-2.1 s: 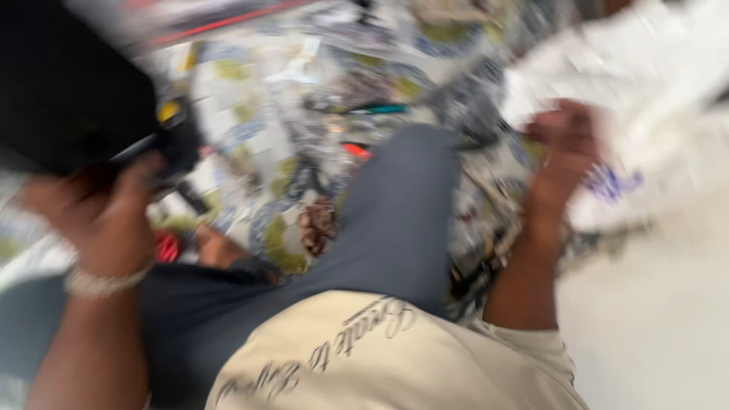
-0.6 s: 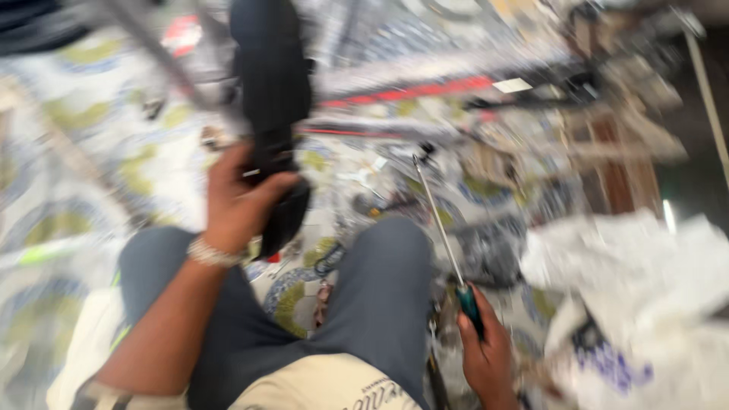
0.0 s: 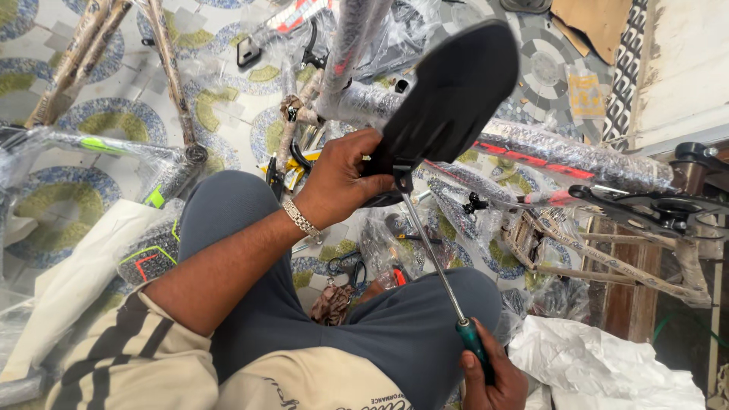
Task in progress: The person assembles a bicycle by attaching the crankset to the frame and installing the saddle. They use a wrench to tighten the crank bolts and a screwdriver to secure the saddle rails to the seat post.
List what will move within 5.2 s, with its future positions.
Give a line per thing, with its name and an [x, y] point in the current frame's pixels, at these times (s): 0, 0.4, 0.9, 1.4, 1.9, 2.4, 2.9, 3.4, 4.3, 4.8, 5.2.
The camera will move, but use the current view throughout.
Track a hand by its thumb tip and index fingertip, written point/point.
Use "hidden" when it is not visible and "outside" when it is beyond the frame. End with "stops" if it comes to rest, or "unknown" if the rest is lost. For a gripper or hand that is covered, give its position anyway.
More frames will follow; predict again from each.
black plastic mudguard: [424, 128] [430, 126] [431, 164] [374, 145] [364, 149] [328, 151] [319, 138] [310, 124] [308, 122] [313, 136] [309, 137]
long screwdriver with green handle: [450, 292] [451, 293] [440, 306] [382, 288] [375, 302] [361, 288] [362, 283] [365, 282] [354, 283] [350, 283] [344, 285]
left hand: [395, 183]/[389, 157] [399, 185]/[385, 158] [385, 187]/[386, 170] [335, 180]/[330, 162] [325, 185]/[321, 165] [309, 188]/[301, 182] [307, 183]/[300, 166] [306, 180]/[298, 157] [304, 183]/[299, 164] [300, 186]/[302, 162] [297, 183]/[296, 170]
right hand: [466, 350]/[478, 323] [474, 354]/[479, 332] [469, 365]/[477, 336] [410, 348]/[415, 318] [413, 356]/[402, 332] [391, 368]/[394, 330] [387, 347]/[389, 317] [390, 337]/[391, 308] [381, 346]/[383, 318] [374, 350]/[383, 317] [364, 344]/[368, 313]

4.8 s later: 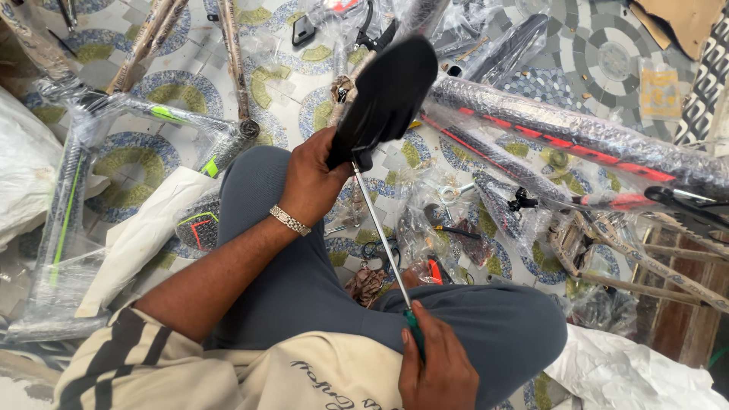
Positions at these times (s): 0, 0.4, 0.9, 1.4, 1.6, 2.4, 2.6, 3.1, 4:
black plastic mudguard: [370, 116] [366, 117] [320, 118] [348, 109] [361, 110] [356, 99] [355, 100] [347, 95] [362, 108]
long screwdriver with green handle: [394, 266] [387, 268] [372, 262] [373, 247] [381, 257] [387, 248] [381, 245] [389, 241] [382, 253]
left hand: [351, 166]/[357, 142] [349, 163]/[350, 149] [325, 157]/[315, 155] [328, 159]/[330, 136] [333, 160]/[338, 141] [332, 153]/[336, 134] [329, 153]/[334, 134] [332, 151]/[335, 132] [335, 158]/[338, 141]
right hand: [411, 335]/[423, 303] [402, 328]/[408, 298] [393, 307]/[409, 289] [396, 323]/[394, 291] [403, 320]/[408, 289] [405, 310]/[408, 273] [403, 306]/[408, 275] [415, 309]/[419, 271] [398, 317]/[401, 281]

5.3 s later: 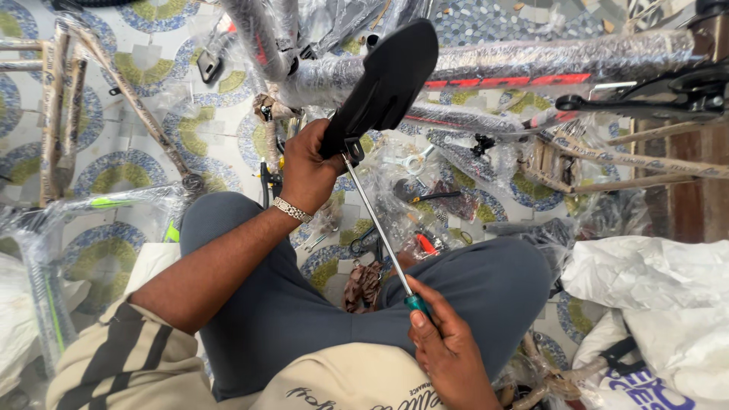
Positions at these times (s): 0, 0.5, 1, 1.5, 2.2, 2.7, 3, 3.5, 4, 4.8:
black plastic mudguard: [370, 105] [344, 104] [347, 105] [350, 106] [339, 100] [299, 105] [291, 97] [279, 104] [326, 106] [354, 110]
long screwdriver with green handle: [390, 248] [376, 252] [376, 254] [374, 248] [374, 238] [356, 238] [355, 239] [365, 237] [387, 231] [380, 240]
left hand: [343, 159]/[339, 139] [328, 156]/[334, 132] [330, 159]/[336, 137] [330, 155]/[334, 142] [317, 153]/[317, 136] [287, 155]/[280, 151] [301, 153]/[288, 142] [293, 158]/[284, 146] [323, 163]/[321, 142] [325, 163]/[307, 151]
right hand: [413, 313]/[406, 283] [402, 314]/[393, 284] [402, 315]/[391, 286] [404, 312]/[392, 287] [404, 303]/[398, 265] [385, 306]/[379, 269] [382, 306]/[376, 270] [395, 300]/[391, 261] [424, 293]/[421, 262] [405, 300]/[405, 269]

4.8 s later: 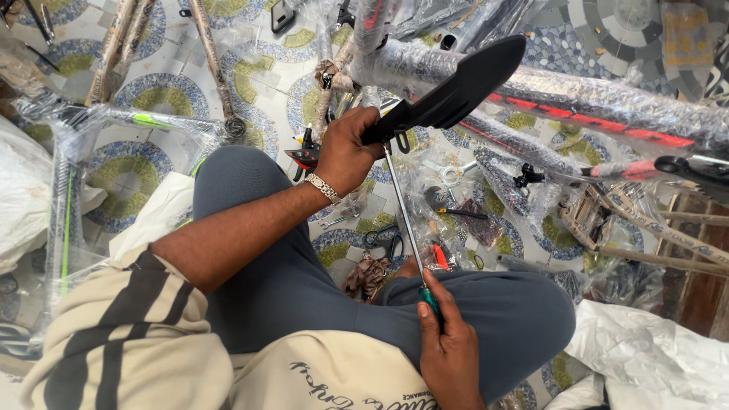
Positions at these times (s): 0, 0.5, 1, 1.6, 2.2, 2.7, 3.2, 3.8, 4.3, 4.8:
black plastic mudguard: [431, 105] [427, 102] [420, 97] [419, 97] [423, 95] [422, 97] [424, 100] [423, 100] [417, 98] [417, 98]
right hand: [422, 304]/[429, 275] [422, 302]/[428, 272] [424, 299]/[429, 270] [425, 300]/[429, 268] [429, 300]/[430, 268] [433, 301]/[437, 271] [426, 306]/[427, 273] [423, 305]/[425, 272] [427, 304]/[431, 273] [442, 300]/[450, 266]

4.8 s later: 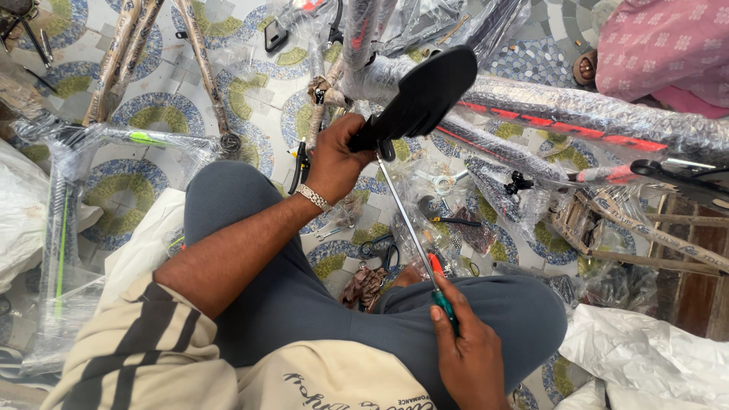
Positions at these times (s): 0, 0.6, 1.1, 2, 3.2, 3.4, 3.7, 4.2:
black plastic mudguard: [404, 112] [355, 163] [338, 154] [330, 174] [333, 196] [339, 191] [339, 190] [333, 190]
long screwdriver with green handle: [418, 248] [557, 244] [420, 283] [419, 295] [394, 314] [388, 316] [386, 321] [382, 316]
left hand: [377, 153]/[358, 141] [378, 201]/[386, 194] [379, 221]/[381, 217] [354, 221]/[348, 202] [334, 236]/[334, 219] stops
right hand: [435, 306]/[442, 273] [530, 316]/[549, 290] [458, 341]/[466, 312] [459, 355]/[463, 321] [430, 392]/[424, 346] [423, 395]/[420, 346] [418, 391]/[418, 352] [416, 378]/[413, 344]

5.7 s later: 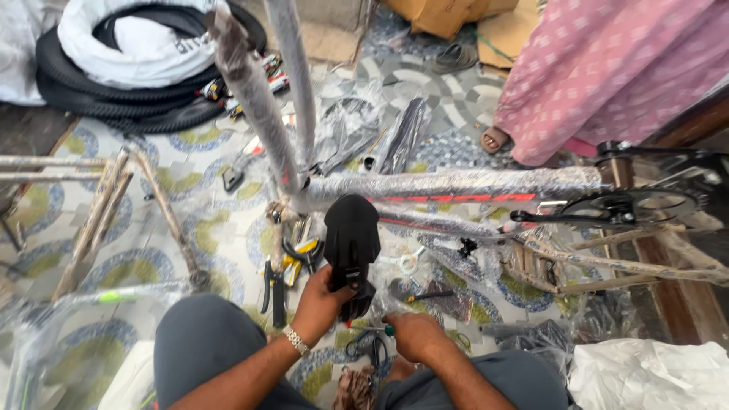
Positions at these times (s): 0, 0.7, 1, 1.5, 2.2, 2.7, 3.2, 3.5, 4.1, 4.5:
black plastic mudguard: [351, 260] [319, 229] [323, 234] [322, 242] [328, 240] [334, 235] [338, 227] [338, 225] [350, 217] [337, 212]
long screwdriver with green handle: [374, 328] [410, 266] [413, 282] [396, 298] [433, 299] [434, 320] [661, 370] [465, 373] [382, 314] [423, 332]
left hand: [358, 287]/[356, 272] [330, 262]/[327, 247] [331, 269]/[330, 253] [328, 282]/[325, 270] [331, 283]/[332, 267] [336, 282]/[335, 267] [340, 277]/[336, 267] [343, 272]/[337, 262] [341, 272]/[333, 263] [335, 268]/[328, 258]
right hand: [405, 338]/[385, 316] [464, 277]/[453, 272] [445, 283]/[444, 279] [434, 295]/[436, 291] [487, 278]/[485, 295] [475, 302]/[485, 311] [697, 398]/[658, 377] [449, 395]/[457, 355] [416, 377]/[418, 333] [464, 406]/[470, 369]

